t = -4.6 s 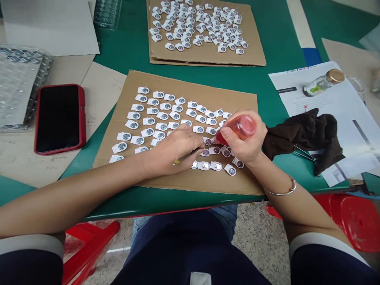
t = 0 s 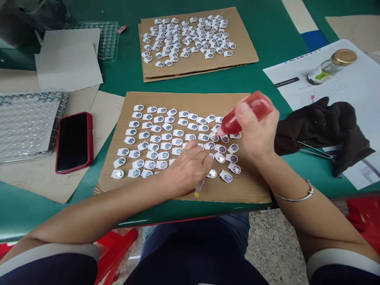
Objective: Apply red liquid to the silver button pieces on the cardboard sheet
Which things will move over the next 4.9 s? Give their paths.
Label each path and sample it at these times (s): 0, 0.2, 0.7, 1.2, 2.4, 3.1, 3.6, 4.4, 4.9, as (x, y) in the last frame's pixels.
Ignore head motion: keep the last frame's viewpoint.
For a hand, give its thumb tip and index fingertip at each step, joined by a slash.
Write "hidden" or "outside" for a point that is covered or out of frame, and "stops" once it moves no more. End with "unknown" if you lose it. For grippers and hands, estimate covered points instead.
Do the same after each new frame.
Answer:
red squeeze bottle with needle tip: (245, 113) (231, 124) (227, 126) (226, 126) (229, 122) (227, 123) (261, 112) (248, 138) (245, 139)
thin metal tweezers with yellow end: (201, 183) (203, 191) (204, 194) (204, 193) (202, 191) (201, 189) (195, 173) (193, 176) (193, 176)
right hand: (236, 105)/(237, 112) (213, 128)/(225, 120) (208, 130)/(220, 122) (208, 130)/(219, 123) (210, 125)/(222, 118) (206, 130)/(221, 119) (245, 116)/(252, 96) (231, 140)/(238, 131) (229, 140)/(236, 132)

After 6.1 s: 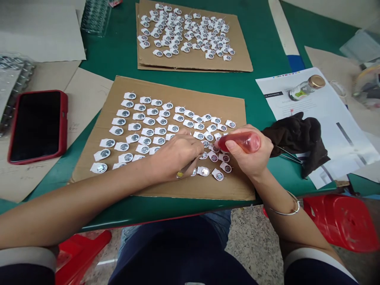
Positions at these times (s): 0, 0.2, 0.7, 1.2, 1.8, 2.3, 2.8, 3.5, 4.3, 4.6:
red squeeze bottle with needle tip: (240, 142) (240, 143) (239, 143) (237, 144) (236, 145) (235, 145) (236, 145) (314, 73) (246, 111) (242, 113)
thin metal tweezers with yellow end: (188, 166) (188, 166) (188, 158) (187, 155) (187, 152) (186, 152) (186, 152) (183, 141) (183, 154) (184, 157)
left hand: (191, 156)/(198, 160) (191, 155)/(198, 159) (197, 153)/(197, 158) (194, 152)/(198, 156) (195, 151)/(199, 155) (196, 151)/(200, 155) (195, 151)/(199, 154) (204, 137)/(203, 137) (194, 145)/(195, 148) (193, 147)/(191, 152)
right hand: (224, 142)/(232, 137) (225, 143)/(231, 138) (224, 143)/(231, 138) (222, 145)/(228, 140) (221, 145)/(227, 140) (220, 146)/(226, 139) (222, 147)/(227, 140) (331, 53)/(293, 69) (239, 103)/(239, 107) (234, 106)/(235, 110)

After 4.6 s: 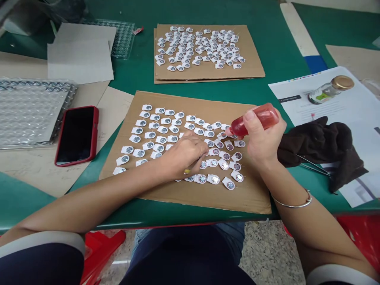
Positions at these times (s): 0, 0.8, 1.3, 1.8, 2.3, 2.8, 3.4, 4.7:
red squeeze bottle with needle tip: (253, 121) (232, 129) (232, 129) (232, 128) (233, 127) (235, 126) (236, 128) (238, 129)
thin metal tweezers with yellow end: (194, 164) (201, 186) (201, 186) (201, 186) (201, 185) (199, 184) (196, 180) (193, 160)
right hand: (244, 114)/(246, 118) (217, 129)/(227, 125) (217, 129)/(227, 125) (218, 128)/(228, 123) (219, 127)/(230, 122) (220, 126)/(230, 123) (220, 128)/(231, 126) (223, 129)/(233, 126)

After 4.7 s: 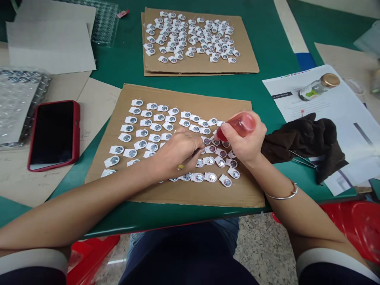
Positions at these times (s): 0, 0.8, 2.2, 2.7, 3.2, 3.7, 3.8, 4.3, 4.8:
red squeeze bottle with needle tip: (236, 126) (235, 129) (234, 131) (233, 132) (232, 132) (280, 109) (285, 104) (292, 101) (296, 108)
thin metal tweezers with yellow end: (189, 159) (189, 153) (186, 145) (185, 144) (186, 142) (184, 143) (185, 144) (200, 154) (201, 153)
left hand: (197, 150)/(202, 153) (197, 149)/(201, 153) (199, 145)/(200, 146) (200, 144)/(201, 145) (199, 145)/(202, 146) (203, 144)/(204, 143) (208, 142)/(209, 140) (217, 148)/(218, 149) (216, 149)/(217, 149)
right hand: (220, 126)/(230, 124) (217, 131)/(229, 127) (217, 132)/(228, 127) (216, 132)/(226, 128) (216, 132)/(226, 127) (291, 93)/(271, 107) (305, 86)/(278, 98) (304, 79)/(277, 99) (331, 83)/(288, 105)

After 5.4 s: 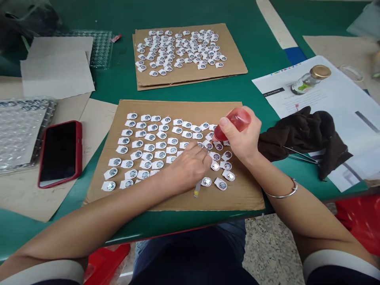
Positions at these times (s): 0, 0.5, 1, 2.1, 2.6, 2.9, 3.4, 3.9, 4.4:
thin metal tweezers with yellow end: (198, 185) (201, 190) (200, 190) (200, 190) (199, 189) (198, 187) (196, 178) (189, 160) (189, 158)
left hand: (206, 159)/(204, 167) (208, 160)/(205, 168) (207, 160)/(205, 167) (208, 161)/(204, 166) (207, 160)/(204, 166) (207, 159)/(204, 166) (200, 158)/(201, 164) (199, 155)/(203, 156) (200, 154)/(204, 155)
right hand: (219, 121)/(227, 119) (213, 125)/(222, 123) (214, 123)/(222, 121) (216, 121)/(223, 119) (216, 120)/(226, 120) (215, 121)/(226, 119) (214, 124)/(224, 120) (211, 129)/(222, 124) (215, 125)/(226, 124)

